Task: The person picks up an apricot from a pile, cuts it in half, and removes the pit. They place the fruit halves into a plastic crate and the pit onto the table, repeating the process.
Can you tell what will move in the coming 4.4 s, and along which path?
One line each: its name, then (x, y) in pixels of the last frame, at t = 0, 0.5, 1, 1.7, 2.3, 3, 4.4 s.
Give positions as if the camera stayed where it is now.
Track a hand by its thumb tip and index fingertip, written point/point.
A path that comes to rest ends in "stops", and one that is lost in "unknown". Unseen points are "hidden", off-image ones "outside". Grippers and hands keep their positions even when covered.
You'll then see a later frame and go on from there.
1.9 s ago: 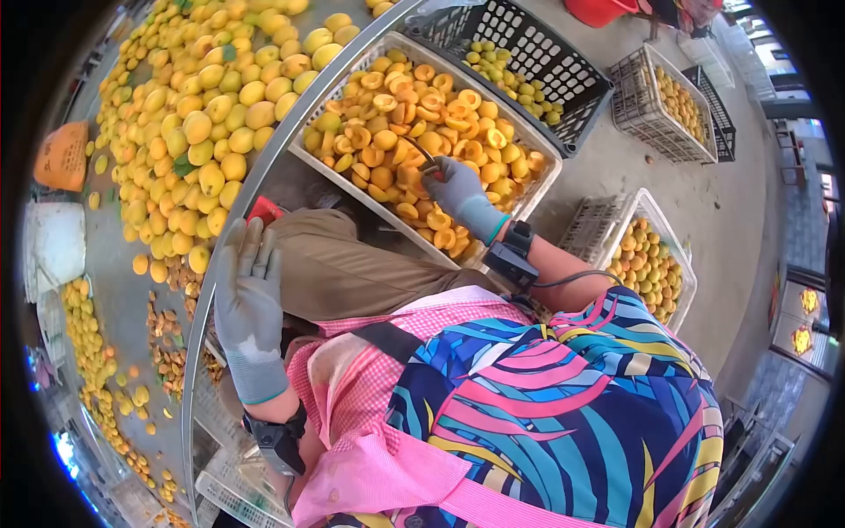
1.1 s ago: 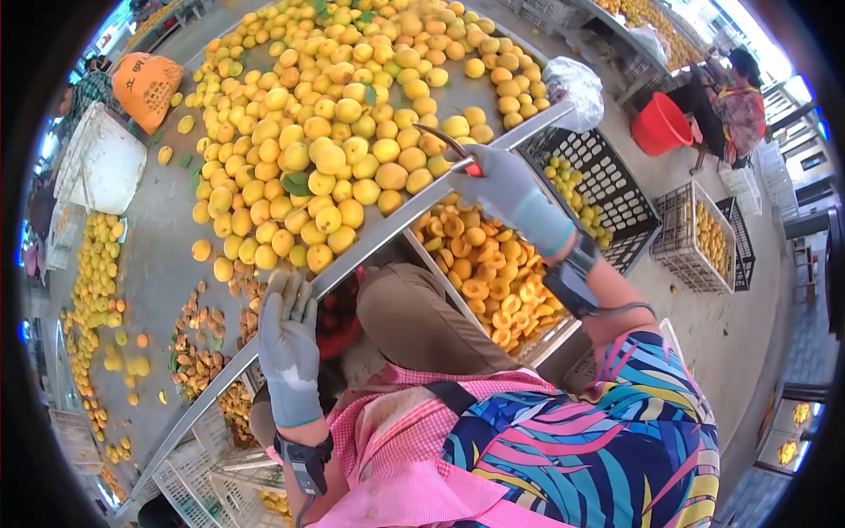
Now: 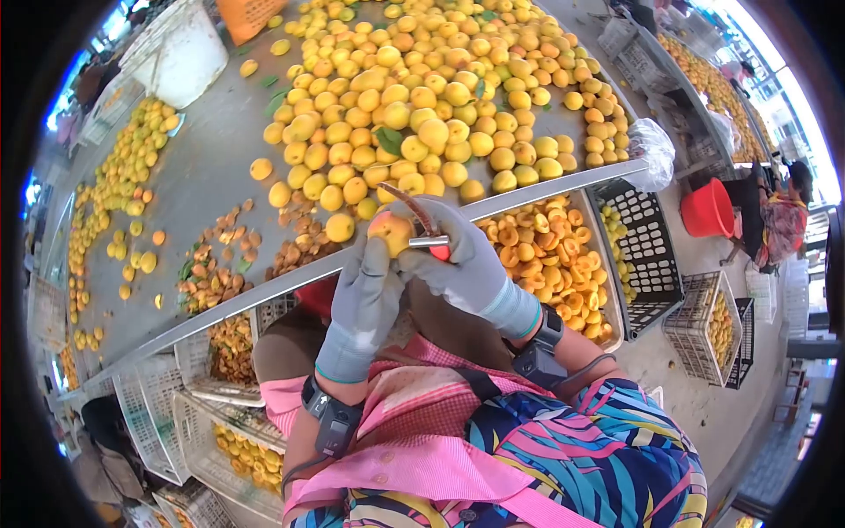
curved knife with red handle: (432, 234) (378, 307) (387, 325) (406, 319) (395, 300) (410, 305) (419, 327)
red-blushed apricot: (389, 234) (340, 290) (345, 311) (370, 310) (365, 289) (375, 292) (387, 311)
left hand: (369, 243)/(392, 210) (325, 313)/(343, 262) (332, 336)/(351, 280) (393, 333)/(370, 281) (376, 307)/(370, 262) (399, 313)/(369, 258) (423, 327)/(380, 277)
right hand: (407, 263)/(408, 211) (370, 325)/(359, 251) (386, 342)/(363, 267) (398, 337)/(384, 257) (386, 323)/(388, 240) (401, 326)/(392, 246) (415, 346)/(403, 264)

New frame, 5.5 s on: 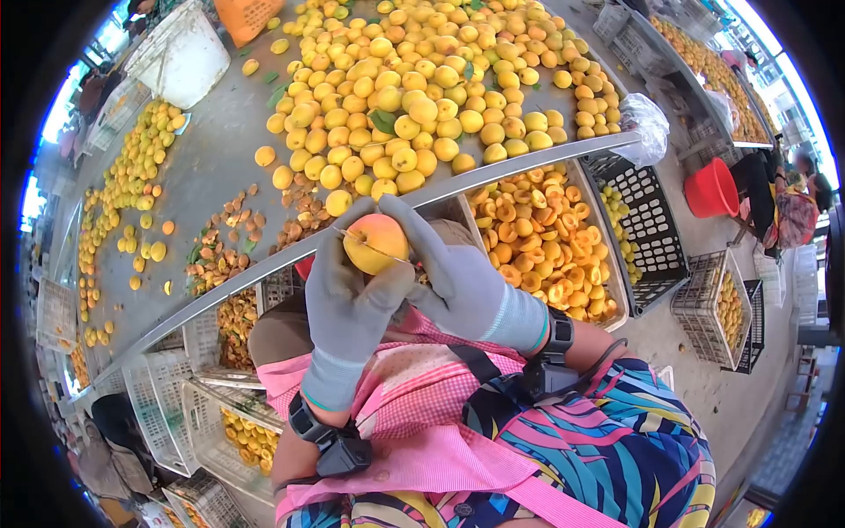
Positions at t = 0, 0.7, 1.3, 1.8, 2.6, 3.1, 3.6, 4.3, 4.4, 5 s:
curved knife with red handle: (409, 265) (413, 296) (420, 283) (442, 290) (559, 235) (528, 203) (573, 232) (591, 219) (607, 214) (553, 204)
red-blushed apricot: (375, 244) (379, 281) (382, 268) (407, 279) (460, 254) (461, 243) (477, 252) (464, 254) (460, 256) (429, 254)
brown apricot pit: hidden hidden hidden hidden (457, 259) (459, 248) (474, 256) (461, 259) (455, 261) (433, 260)
left hand: (404, 261)/(364, 206) (417, 293)/(377, 248) (399, 281)/(388, 250) (390, 281)/(393, 262) (464, 258)/(462, 230) (466, 250)/(467, 224) (483, 261)/(482, 234) (480, 267)/(478, 234) (480, 266)/(472, 238) (462, 254)/(444, 230)
right hand: (400, 286)/(400, 194) (413, 317)/(393, 234) (422, 300)/(411, 255) (438, 307)/(423, 266) (551, 237)/(555, 237) (523, 203)/(531, 199) (564, 226)/(557, 233) (577, 213)/(555, 205) (587, 200)/(566, 193) (508, 191)/(494, 187)

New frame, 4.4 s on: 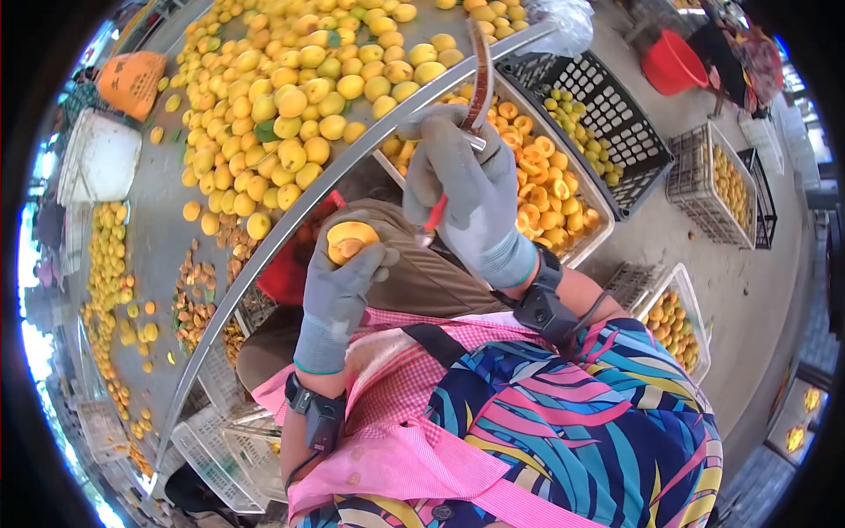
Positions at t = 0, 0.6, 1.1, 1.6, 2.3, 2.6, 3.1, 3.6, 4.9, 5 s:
curved knife with red handle: (469, 132) (337, 173) (232, 223) (258, 230) (378, 229) (424, 224) (468, 230) (530, 221) (243, 211) (222, 210)
red-blushed apricot: (351, 243) (310, 259) (307, 296) (347, 323) (354, 259) (390, 253) (419, 235) (497, 219) hidden hidden
brown apricot pit: (349, 249) (316, 262) hidden hidden hidden hidden hidden hidden hidden hidden
left hand: (374, 244)/(361, 216) (338, 246)/(317, 227) (346, 291)/(337, 270) (359, 339)/(360, 317) (380, 272)/(367, 237) (407, 268)/(398, 234) (418, 227)/(424, 207) (417, 234)/(419, 210) (246, 308)/(259, 286) (238, 316)/(250, 294)
right hand: (424, 129)/(401, 132) (282, 189)/(276, 188) (216, 246)/(232, 263) (259, 286)/(261, 290) (368, 258)/(378, 225) (418, 263)/(405, 236) (452, 243)/(440, 243) (513, 224)/(508, 217) (241, 239)/(237, 222) (223, 238)/(218, 223)

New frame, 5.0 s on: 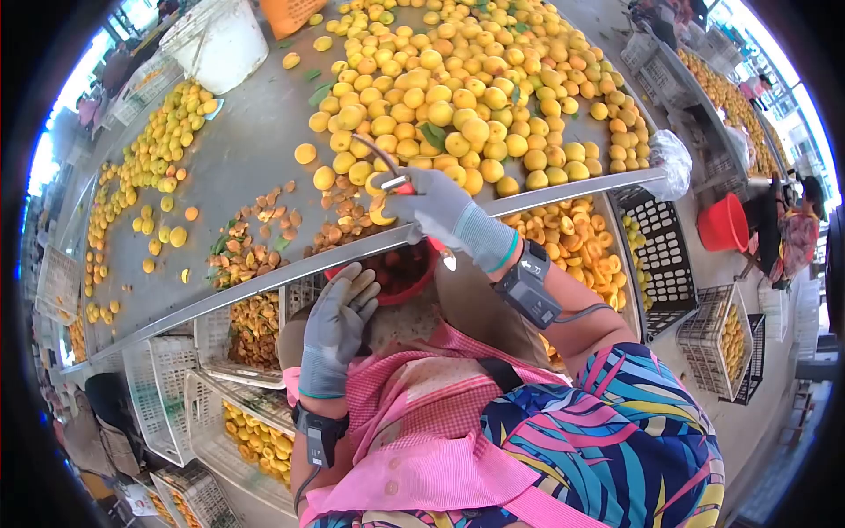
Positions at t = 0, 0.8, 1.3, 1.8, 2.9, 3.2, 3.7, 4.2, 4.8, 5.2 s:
curved knife with red handle: (399, 181) (481, 84) (468, 90) (396, 233) (418, 293) (422, 285) (427, 283) (430, 280) (436, 287) (437, 289)
yellow apricot: hidden (465, 98) (441, 96) (347, 232) (380, 292) (386, 278) (397, 268) (395, 266) (401, 274) (405, 282)
left hand: (342, 282)/(357, 269) (329, 265)/(342, 251) (357, 214)/(374, 203) (323, 241)/(360, 218) (387, 314)/(380, 258) (387, 302)/(390, 262) (409, 284)/(387, 237) (414, 289)/(385, 243) (423, 288)/(385, 241) (429, 293)/(396, 258)
right hand: (390, 206)/(382, 188) (472, 95)/(480, 90) (446, 103)/(451, 82) (387, 252)/(386, 201) (411, 316)/(384, 243) (414, 308)/(394, 230) (414, 304)/(413, 219) (417, 303)/(410, 222) (424, 309)/(412, 232) (430, 314)/(412, 240)

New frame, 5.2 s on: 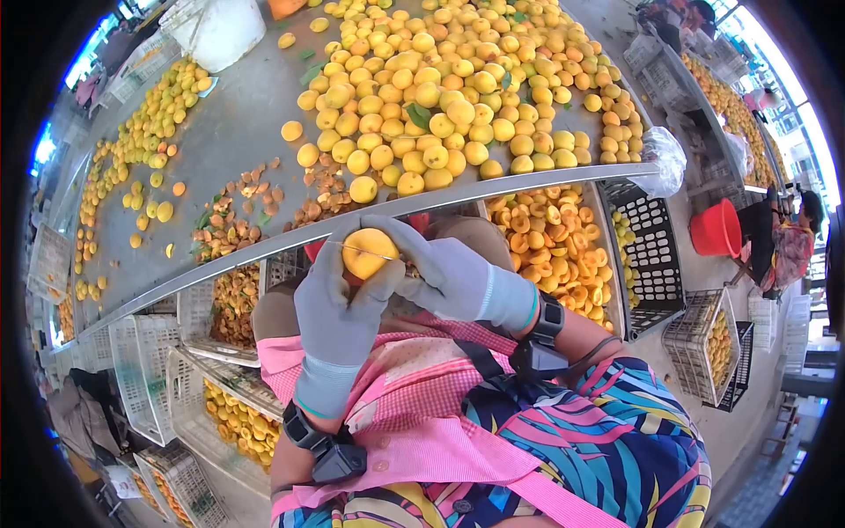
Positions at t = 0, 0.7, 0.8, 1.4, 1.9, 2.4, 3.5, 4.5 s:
curved knife with red handle: (403, 263) (407, 285) (409, 288) (489, 259) (590, 314) (588, 277) (449, 243) (452, 275)
yellow apricot: (370, 253) (375, 273) (378, 277) (399, 279) (458, 268) (467, 265) hidden (439, 336)
yellow apricot half: hidden hidden hidden (476, 243) (583, 310) hidden hidden hidden
left hand: (393, 265)/(364, 229) (397, 282)/(371, 238) (398, 288)/(376, 243) (412, 285)/(412, 250) (466, 270)/(461, 236) (474, 273)/(474, 248) (451, 292)/(444, 278) (456, 351)/(453, 347)
right hand: (394, 288)/(379, 211) (401, 304)/(389, 240) (404, 309)/(392, 245) (481, 273)/(475, 242) (584, 305)/(581, 309) (579, 274)/(576, 277) (419, 259)/(427, 245) (441, 311)/(435, 316)

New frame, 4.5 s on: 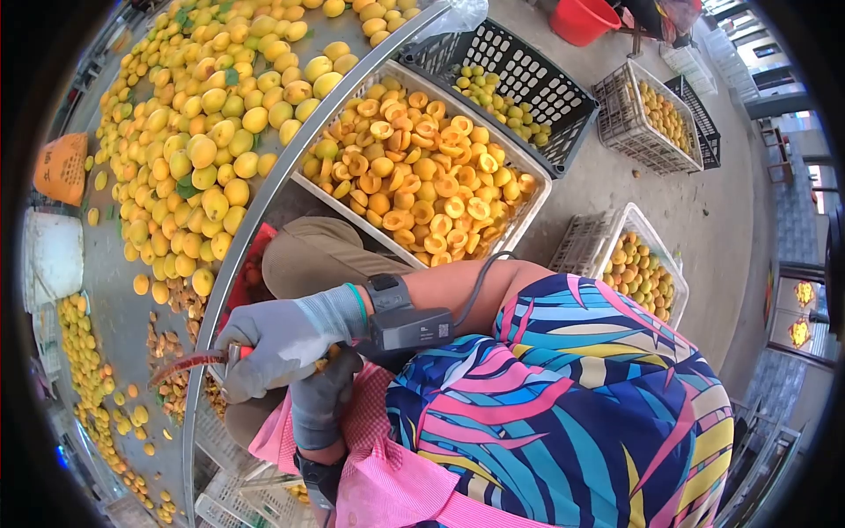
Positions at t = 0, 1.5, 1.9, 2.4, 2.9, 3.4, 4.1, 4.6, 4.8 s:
curved knife with red handle: (227, 355) (191, 312) (212, 340) (276, 251) (254, 285) (252, 292) (512, 197) (514, 201) (508, 191)
yellow apricot: (325, 358) (210, 369) (209, 363) (258, 288) (235, 318) (232, 315) (492, 198) hidden hidden
left hand: (351, 357)/(346, 355) (215, 375)/(202, 347) (226, 363)/(212, 348) (258, 311)/(223, 282) (234, 332)/(217, 324) (223, 332)/(212, 327) (210, 354)/(211, 348) (207, 373)/(198, 364) (194, 378)/(196, 370)
right hand: (235, 398)/(249, 393) (191, 339)/(198, 342) (217, 358)/(209, 334) (262, 287)/(255, 275) (246, 328)/(239, 302) (248, 334)/(248, 303) (499, 199)/(504, 197) (507, 197)/(508, 198) (503, 177)/(505, 170)

